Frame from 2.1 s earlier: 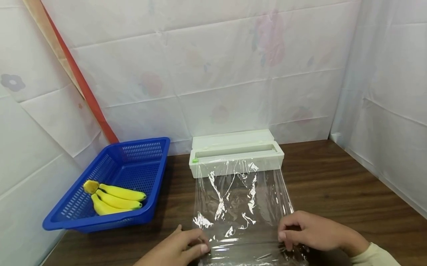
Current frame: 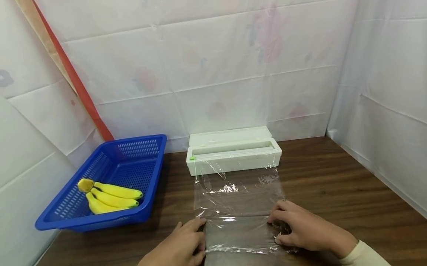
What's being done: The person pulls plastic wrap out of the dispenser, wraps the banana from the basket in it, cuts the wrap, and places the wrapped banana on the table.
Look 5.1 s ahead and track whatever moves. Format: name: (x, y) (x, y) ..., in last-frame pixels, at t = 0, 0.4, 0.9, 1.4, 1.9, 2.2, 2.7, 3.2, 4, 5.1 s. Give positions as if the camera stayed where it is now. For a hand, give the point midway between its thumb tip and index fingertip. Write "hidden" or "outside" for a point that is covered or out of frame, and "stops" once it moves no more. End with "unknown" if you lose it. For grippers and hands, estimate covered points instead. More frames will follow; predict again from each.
left hand: (195, 257) (198, 258) (193, 263) (195, 238) (202, 235) (203, 237) (199, 234) (195, 257) (195, 263) outside
right hand: (266, 233) (267, 234) (267, 234) (266, 235) (268, 241) (273, 248) (274, 233) (274, 231) (282, 205) (297, 261)

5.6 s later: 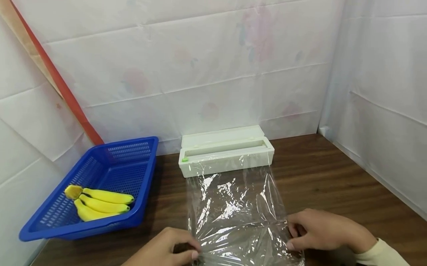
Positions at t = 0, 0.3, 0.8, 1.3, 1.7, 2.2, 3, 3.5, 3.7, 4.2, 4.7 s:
left hand: (193, 254) (188, 213) (185, 179) (192, 175) (191, 177) (203, 211) (205, 217) (199, 201) (199, 200) (184, 194) (145, 181)
right hand: (289, 244) (279, 218) (262, 174) (260, 165) (264, 169) (265, 191) (271, 206) (271, 196) (272, 193) stops

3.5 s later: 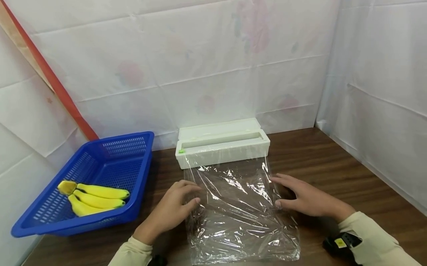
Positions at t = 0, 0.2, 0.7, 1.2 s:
left hand: (195, 195) (195, 195) (180, 189) (140, 176)

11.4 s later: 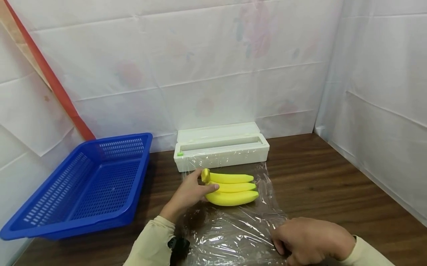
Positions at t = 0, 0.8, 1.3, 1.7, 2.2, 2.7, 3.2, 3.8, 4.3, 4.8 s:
bunch of yellow bananas: (230, 189) (228, 190) (221, 190) stops
sheet of clear plastic wrap: (235, 217) (223, 213) (212, 207) (211, 205) (220, 198) (218, 192) (220, 185) (220, 185) (222, 184) (224, 184)
left hand: (210, 183) (207, 181) (201, 177) (187, 160) (210, 209) (175, 222) (182, 187) (186, 179) (191, 173) (197, 166)
right hand: (281, 261) (252, 220) (231, 194) (231, 187) (232, 180) (236, 177) (242, 176) (226, 179) (225, 189) (224, 193)

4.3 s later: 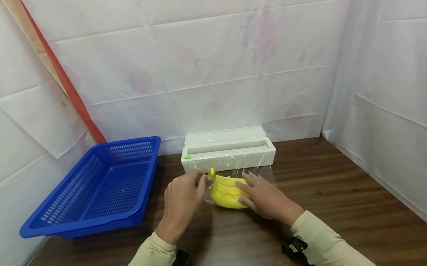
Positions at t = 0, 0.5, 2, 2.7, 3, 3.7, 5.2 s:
left hand: (199, 175) (204, 169) (202, 169) (207, 180) (205, 180) (205, 177) (208, 180)
right hand: (232, 191) (230, 196) (229, 197) (239, 187) (249, 179) (251, 183) (255, 195)

